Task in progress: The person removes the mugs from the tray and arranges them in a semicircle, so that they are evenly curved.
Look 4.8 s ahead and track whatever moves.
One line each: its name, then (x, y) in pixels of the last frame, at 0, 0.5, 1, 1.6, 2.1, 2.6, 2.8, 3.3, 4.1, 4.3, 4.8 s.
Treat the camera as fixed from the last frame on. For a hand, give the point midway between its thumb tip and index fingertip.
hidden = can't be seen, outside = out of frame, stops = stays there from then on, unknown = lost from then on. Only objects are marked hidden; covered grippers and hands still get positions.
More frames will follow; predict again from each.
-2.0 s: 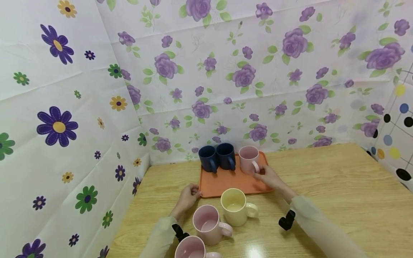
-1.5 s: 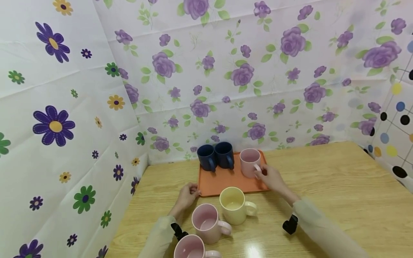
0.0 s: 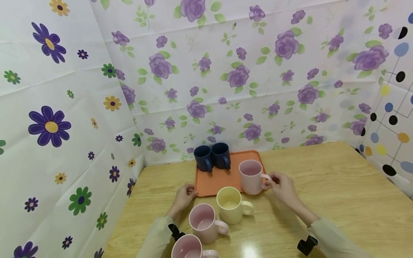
pink mug: (252, 177) (256, 181) (260, 186) (265, 194) (263, 196) (262, 200) (262, 201) (260, 202) stops
right hand: (262, 178) (266, 182) (271, 187) (276, 197) (273, 203) (272, 210) (273, 212) (269, 214) stops

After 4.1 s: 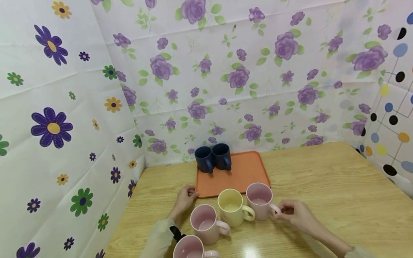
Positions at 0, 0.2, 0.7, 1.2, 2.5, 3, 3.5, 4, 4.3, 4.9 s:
right hand: (270, 213) (270, 213) (270, 213) (270, 213) (259, 179) (244, 170) (233, 159) (227, 155) (225, 154) (220, 162)

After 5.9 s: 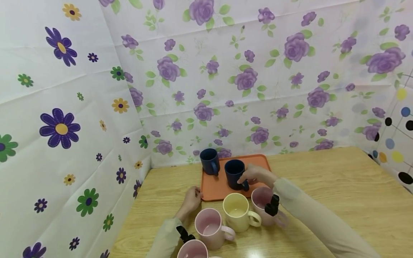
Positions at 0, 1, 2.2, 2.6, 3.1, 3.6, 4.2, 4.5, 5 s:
dark blue mug: (235, 174) (238, 162) (265, 162) (277, 169) (290, 183) (304, 191) (307, 211) (309, 215) (307, 217)
right hand: (238, 179) (245, 168) (275, 171) (287, 179) (299, 193) (313, 202) (318, 218) (320, 224) (317, 225)

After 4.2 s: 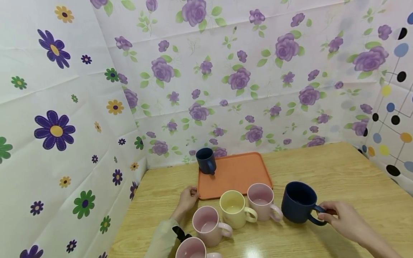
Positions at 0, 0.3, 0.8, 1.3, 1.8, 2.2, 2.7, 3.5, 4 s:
dark blue mug: (299, 202) (300, 206) (298, 207) (291, 209) stops
right hand: (311, 211) (313, 217) (311, 218) (308, 211) (298, 188) (273, 178) (248, 177) (226, 169) (218, 166)

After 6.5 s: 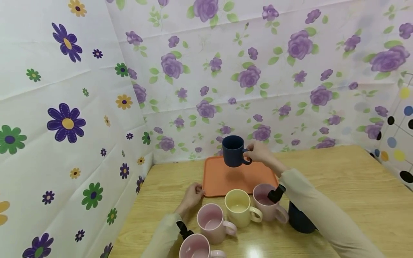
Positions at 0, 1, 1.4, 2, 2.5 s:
dark blue mug: (233, 151) (258, 162) (261, 165) (272, 171) (290, 175)
right hand: (242, 156) (271, 166) (274, 168) (285, 174) (304, 178)

